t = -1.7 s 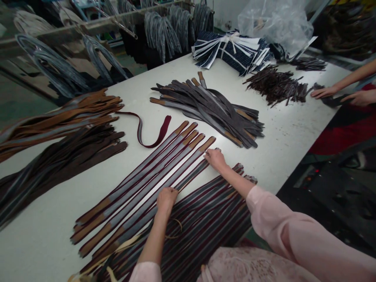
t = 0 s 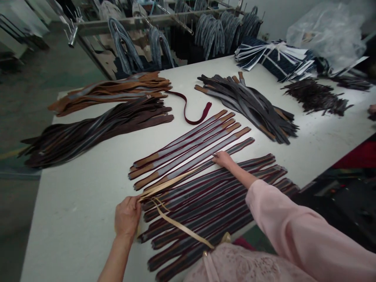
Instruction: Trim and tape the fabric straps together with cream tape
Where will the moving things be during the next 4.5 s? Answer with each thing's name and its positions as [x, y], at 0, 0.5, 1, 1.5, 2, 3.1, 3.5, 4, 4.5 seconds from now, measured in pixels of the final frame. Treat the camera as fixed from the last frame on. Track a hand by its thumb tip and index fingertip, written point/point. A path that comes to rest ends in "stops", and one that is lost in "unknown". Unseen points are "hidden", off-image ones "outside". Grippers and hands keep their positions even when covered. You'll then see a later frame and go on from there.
cream-backed tape with roll: [147, 196] [99, 220] [84, 232] [73, 231] [60, 230] [95, 218] [92, 220] [86, 226] [83, 228]
small thread snips: [216, 156] [213, 158] [192, 171] [188, 173] [178, 179] stops
left hand: [139, 203]/[140, 199] [69, 234]/[71, 229] [41, 255]/[43, 250] unknown
right hand: [212, 161]/[215, 162] [209, 165]/[214, 163] [192, 175]/[194, 175] [183, 181]/[190, 178] [176, 185]/[178, 184] stops

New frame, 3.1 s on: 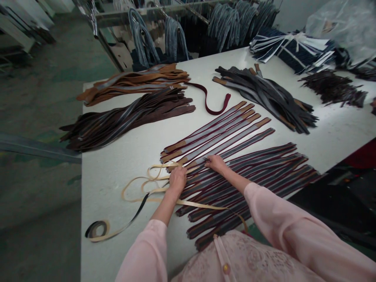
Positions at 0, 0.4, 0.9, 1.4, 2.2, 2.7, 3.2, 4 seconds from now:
cream-backed tape with roll: [144, 188] [143, 189] [149, 189] [135, 197] [126, 201] [106, 211] [101, 202] [122, 198]
small thread snips: [209, 160] [208, 160] [207, 159] [208, 159] [180, 172] [176, 173] [173, 177] [172, 174]
left hand: [185, 174]/[187, 174] [179, 179]/[179, 182] [151, 183]/[154, 184] [129, 202]/[128, 204] [118, 204]/[118, 206] [88, 219]/[88, 221] [87, 210]/[88, 210] [161, 189]/[161, 188]
right hand: [206, 165]/[208, 164] [206, 165]/[208, 163] [206, 165]/[208, 163] [205, 165]/[208, 164] [179, 178]/[181, 176] [171, 181]/[181, 173] [176, 182]/[174, 176] [176, 178]/[172, 176]

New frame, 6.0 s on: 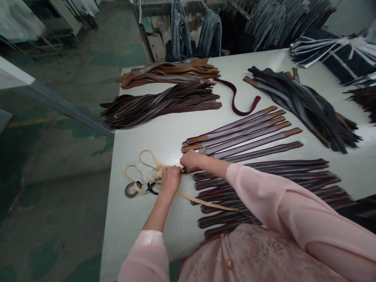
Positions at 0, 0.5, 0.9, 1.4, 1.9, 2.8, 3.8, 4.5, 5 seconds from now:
cream-backed tape with roll: [150, 174] [149, 173] [162, 175] [191, 172] [230, 175] [264, 157] [227, 137] [205, 139] [231, 142]
small thread snips: [183, 168] [189, 153] [237, 155] [276, 147] [307, 156] [268, 100] [295, 79] [266, 101] [278, 107]
grey strap with maroon edges: [246, 157] [246, 157] [239, 159] [270, 152] [293, 161] hidden hidden hidden hidden
grey strap with maroon back and edges: [235, 110] [235, 110] [235, 110] [235, 110] [235, 110] [236, 108] [254, 97] [220, 121] [228, 119]
left hand: [178, 172]/[180, 173] [174, 167]/[174, 168] [186, 170]/[185, 169] [213, 166]/[215, 159] [250, 168]/[247, 168] [261, 143]/[255, 146] [224, 108]/[225, 113] [195, 126]/[195, 129] unknown
right hand: [187, 167]/[185, 165] [188, 161]/[190, 154] [237, 159]/[238, 156] [278, 150]/[272, 147] [310, 158]/[305, 158] [272, 103]/[264, 104] [298, 79]/[295, 80] [268, 104]/[262, 101] unknown

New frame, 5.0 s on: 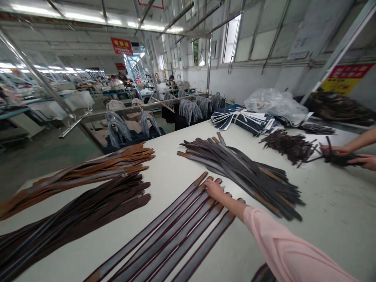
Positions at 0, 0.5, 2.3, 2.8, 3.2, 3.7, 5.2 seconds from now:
small thread snips: [197, 215] outside hidden hidden hidden [268, 241] [227, 218]

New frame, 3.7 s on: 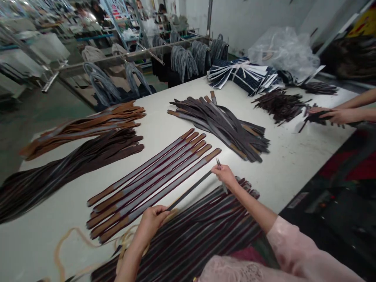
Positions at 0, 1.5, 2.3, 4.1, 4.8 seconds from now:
cream-backed tape with roll: [129, 235] [136, 207] [122, 240] hidden hidden
small thread snips: [220, 168] [200, 160] [202, 162] [177, 184] [137, 214]
left hand: [172, 212]/[170, 216] [171, 185]/[169, 191] [112, 231]/[110, 238] unknown
right hand: [212, 170]/[214, 171] [203, 160]/[204, 162] [199, 165]/[204, 165] [173, 189]/[180, 185] [133, 221]/[139, 220]

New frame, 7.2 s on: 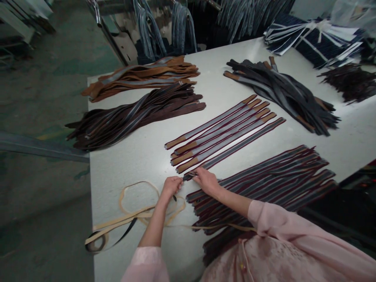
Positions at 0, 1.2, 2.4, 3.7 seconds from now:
cream-backed tape with roll: [138, 213] [146, 209] [200, 179] [229, 144]
small thread snips: [192, 175] [201, 170] [267, 120] [302, 112]
grey strap with brown tips: [228, 142] [228, 142] [237, 138] [242, 134]
left hand: [182, 178]/[183, 184] [187, 174]/[187, 179] [220, 152]/[219, 156] [242, 139]/[236, 144]
right hand: [195, 177]/[195, 174] [204, 175]/[204, 169] [269, 124]/[262, 120] [297, 114]/[295, 117]

